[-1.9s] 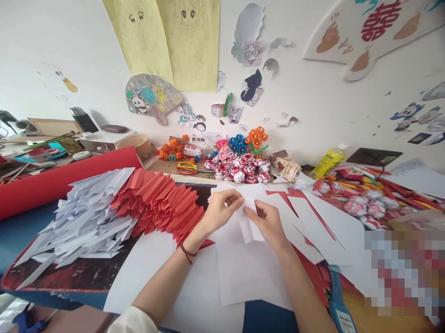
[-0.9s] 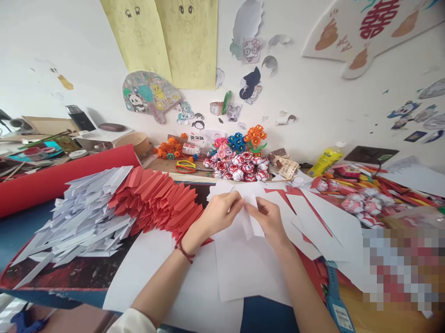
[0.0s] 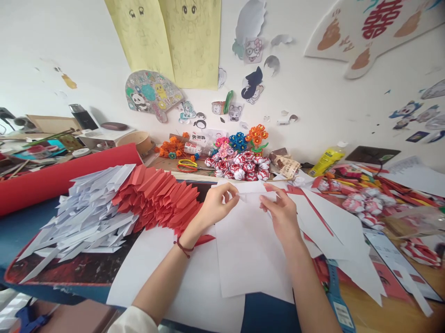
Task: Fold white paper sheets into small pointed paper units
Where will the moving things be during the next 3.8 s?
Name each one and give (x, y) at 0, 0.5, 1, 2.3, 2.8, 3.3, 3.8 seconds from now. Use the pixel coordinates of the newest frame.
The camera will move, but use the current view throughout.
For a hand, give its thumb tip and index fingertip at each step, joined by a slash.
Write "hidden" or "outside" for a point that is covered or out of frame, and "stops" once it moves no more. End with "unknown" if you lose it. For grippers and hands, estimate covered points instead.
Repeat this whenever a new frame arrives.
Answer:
small white paper sheet: (252, 197) (252, 188) (253, 189) (257, 191) (257, 191) (260, 192) (262, 193)
left hand: (238, 198)/(238, 198) (248, 205)/(241, 210) (240, 204)/(245, 208) (244, 198)/(241, 205) (243, 199)/(241, 206) (247, 202)/(244, 210) (249, 206)/(244, 214)
right hand: (260, 196)/(264, 185) (250, 201)/(249, 205) (253, 200)/(251, 210) (247, 204)/(246, 208) (247, 205)/(246, 207) (251, 205)/(250, 210) (252, 204)/(251, 208)

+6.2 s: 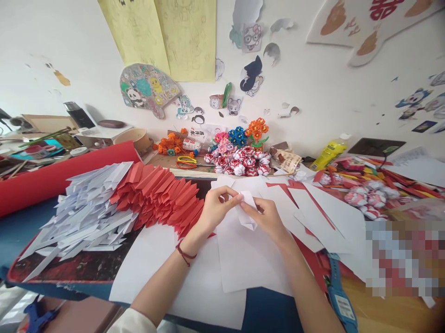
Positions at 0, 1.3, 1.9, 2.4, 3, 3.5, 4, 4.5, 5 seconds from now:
small white paper sheet: (247, 210) (249, 211) (248, 212) (248, 214) (250, 214) (252, 212) (247, 199) (255, 193) (253, 187)
right hand: (242, 204)/(246, 213) (245, 205)/(254, 217) (244, 204)/(255, 217) (244, 207)/(254, 219) (245, 206)/(259, 218) (247, 204)/(261, 216) (245, 207)/(246, 202) (259, 196)/(260, 182) (249, 200)/(247, 200)

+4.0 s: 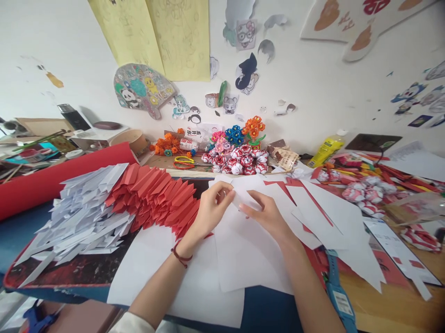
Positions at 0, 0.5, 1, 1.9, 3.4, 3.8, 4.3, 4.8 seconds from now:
small white paper sheet: (243, 198) (251, 191) (249, 186) (248, 186) (249, 185) (247, 187) (242, 187) (246, 186)
left hand: (234, 192)/(234, 193) (241, 201)/(238, 204) (242, 197)/(237, 205) (241, 196)/(237, 205) unknown
right hand: (241, 206)/(243, 201) (255, 195)/(257, 180) (245, 199)/(243, 199) (249, 198)/(248, 209) (250, 195)/(251, 207) (250, 196)/(251, 203) (249, 197)/(250, 206) (245, 201)/(245, 204)

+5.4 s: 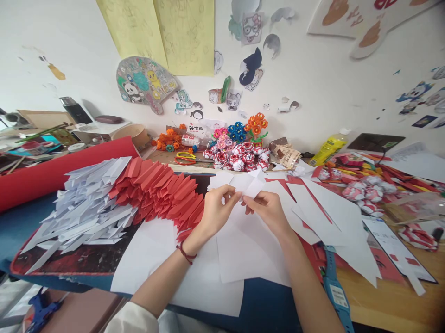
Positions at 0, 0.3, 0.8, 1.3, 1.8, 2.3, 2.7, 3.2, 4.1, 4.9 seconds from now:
small white paper sheet: (250, 184) (251, 185) (254, 185) (256, 185) (253, 186) (248, 186) (253, 198) (249, 207) stops
left hand: (241, 193)/(238, 199) (241, 193)/(240, 200) (243, 196)/(242, 206) (245, 196)/(244, 207) (243, 193)/(243, 202) (242, 196)/(239, 202) (241, 203)/(240, 204) (239, 209)/(238, 209) (239, 207)/(242, 205) (243, 211)/(242, 213)
right hand: (244, 198)/(243, 200) (246, 197)/(246, 200) (250, 195)/(252, 202) (252, 195)/(255, 203) (249, 197)/(252, 202) (249, 195)/(248, 201) (265, 195)/(265, 195) (257, 208)/(260, 212) (258, 211)/(257, 207) (260, 210)/(254, 213)

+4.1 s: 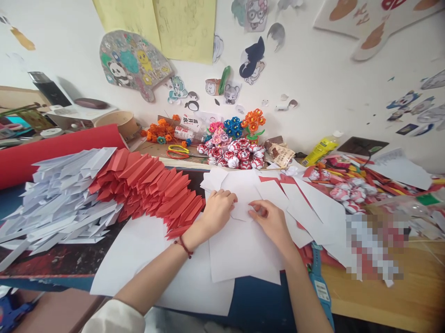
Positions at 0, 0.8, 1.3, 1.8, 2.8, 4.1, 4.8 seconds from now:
left hand: (232, 205)/(236, 203) (236, 210)/(235, 211) (237, 212)/(234, 215) (236, 213)/(234, 218) (232, 213)/(234, 215) (231, 211)/(230, 214) (231, 208)/(229, 212)
right hand: (252, 210)/(250, 206) (253, 209)/(248, 212) (254, 212)/(247, 214) (255, 215)/(247, 218) (262, 218)/(248, 212) (253, 219)/(251, 218) (252, 215)/(252, 218)

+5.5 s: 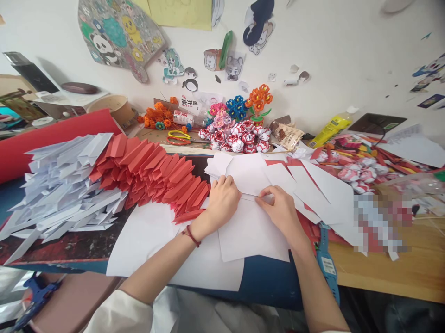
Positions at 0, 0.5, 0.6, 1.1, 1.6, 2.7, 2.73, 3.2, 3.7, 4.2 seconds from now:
small white paper sheet: (248, 194) (251, 193) (251, 193) (249, 192) (249, 193) (254, 196) (254, 197) (253, 198) (256, 209) (237, 216)
left hand: (238, 191)/(235, 195) (239, 193)/(253, 192) (242, 195)/(253, 198) (231, 200)/(240, 201) (230, 200)/(237, 202) (244, 195)/(241, 198) (244, 197)/(241, 200) (245, 199)/(241, 200) (251, 210)/(245, 211) (219, 224)/(227, 215)
right hand: (259, 198)/(261, 198) (260, 199)/(261, 194) (260, 199)/(261, 194) (261, 199)/(261, 195) (261, 199)/(262, 195) (268, 203)/(261, 206) (269, 204)/(262, 207) (263, 206)/(259, 204) (268, 207)/(259, 212) (254, 210)/(247, 209)

